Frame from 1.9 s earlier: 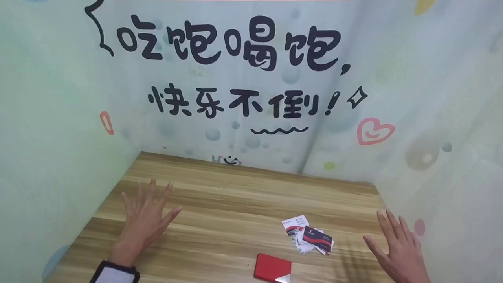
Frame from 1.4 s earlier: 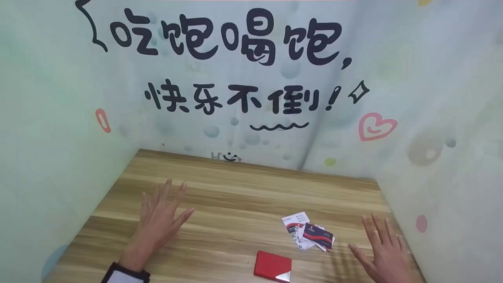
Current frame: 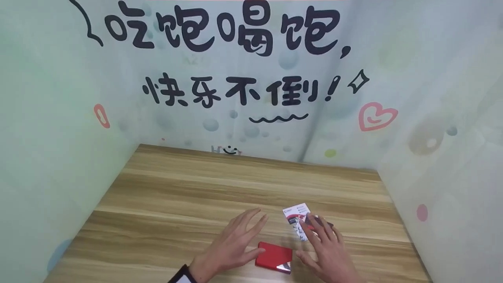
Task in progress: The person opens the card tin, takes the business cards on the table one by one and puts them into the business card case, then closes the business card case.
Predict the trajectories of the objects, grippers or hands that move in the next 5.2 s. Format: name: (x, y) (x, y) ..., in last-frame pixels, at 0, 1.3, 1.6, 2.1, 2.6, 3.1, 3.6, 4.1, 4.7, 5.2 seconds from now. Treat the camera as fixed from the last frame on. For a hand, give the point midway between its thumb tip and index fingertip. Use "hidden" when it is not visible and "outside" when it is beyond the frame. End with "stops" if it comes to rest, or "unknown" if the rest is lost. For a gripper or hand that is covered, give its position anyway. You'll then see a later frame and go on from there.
red business card case: (273, 257) (272, 257) (272, 257) (273, 257) (275, 256) (274, 253) (275, 251) (274, 249) stops
left hand: (265, 227) (270, 253) (270, 255) (269, 256) (271, 252) (268, 225) (263, 222) (266, 228) (265, 236) (264, 235)
right hand: (296, 231) (277, 256) (278, 254) (281, 249) (282, 249) (285, 246) stops

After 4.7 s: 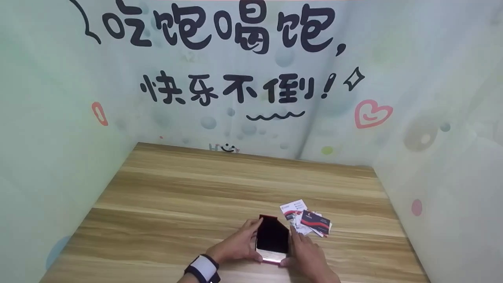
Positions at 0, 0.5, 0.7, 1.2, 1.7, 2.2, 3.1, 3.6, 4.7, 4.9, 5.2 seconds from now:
dark business card with red stripe: (315, 222) (315, 222) (315, 222) (315, 220) (312, 218) (288, 217) (272, 230) stops
right hand: (284, 240) (283, 239) (288, 233) (316, 218) (314, 213) (291, 213) (273, 227) stops

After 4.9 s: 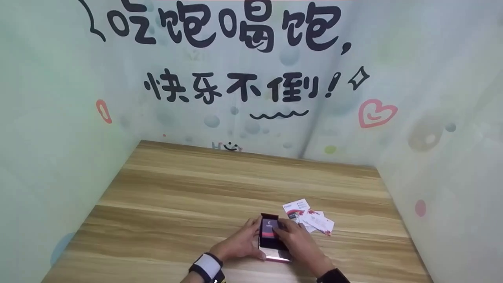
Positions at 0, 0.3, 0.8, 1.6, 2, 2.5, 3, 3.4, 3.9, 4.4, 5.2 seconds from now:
dark business card with red stripe: (273, 229) (272, 230) (271, 234) (272, 243) stops
right hand: (275, 226) (273, 226) (272, 231) (273, 243) (273, 244) (284, 222) (305, 217) (310, 217) (320, 218) (324, 218) (318, 217)

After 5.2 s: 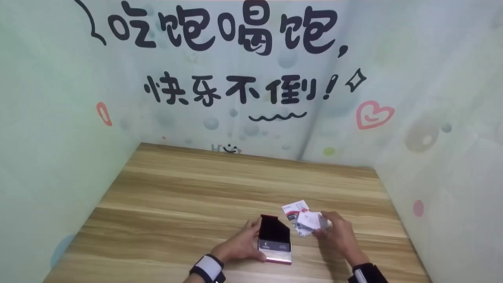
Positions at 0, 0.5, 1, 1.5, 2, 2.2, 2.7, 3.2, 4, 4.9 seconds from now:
white business card with red flowers: (312, 220) (288, 223) (274, 228) (274, 231) (273, 231) (273, 232) (272, 233) (272, 237) (271, 240) (272, 246)
right hand: (317, 218) (294, 218) (281, 224) (278, 227) (276, 231) (277, 232) (272, 234) (271, 239) (272, 244) (273, 250)

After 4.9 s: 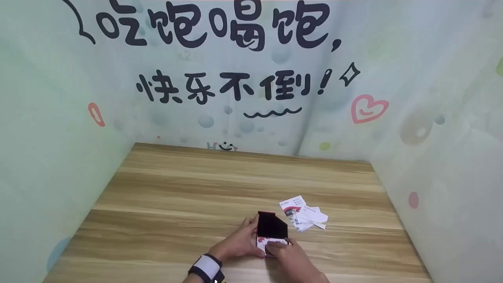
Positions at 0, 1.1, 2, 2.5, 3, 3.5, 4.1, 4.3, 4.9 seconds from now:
white business card with small text: (314, 215) hidden (313, 215) (311, 215) (310, 216) (311, 216) (305, 214) (300, 212) (286, 217)
right hand: (271, 246) (307, 215) (315, 212) (316, 213) (317, 212) (317, 214) (312, 211) (309, 209) (293, 213)

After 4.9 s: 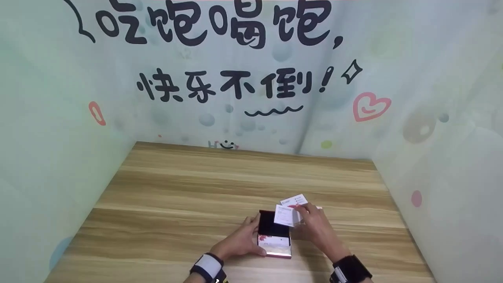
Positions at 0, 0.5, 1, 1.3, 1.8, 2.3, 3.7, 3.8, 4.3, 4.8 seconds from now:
white business card with small text: (288, 216) (277, 222) (272, 226) (272, 228) (272, 230) (272, 233) (271, 241) stops
right hand: (294, 212) (284, 218) (278, 223) (277, 226) (277, 228) (275, 230) (274, 240) (274, 241) (274, 241) (282, 230)

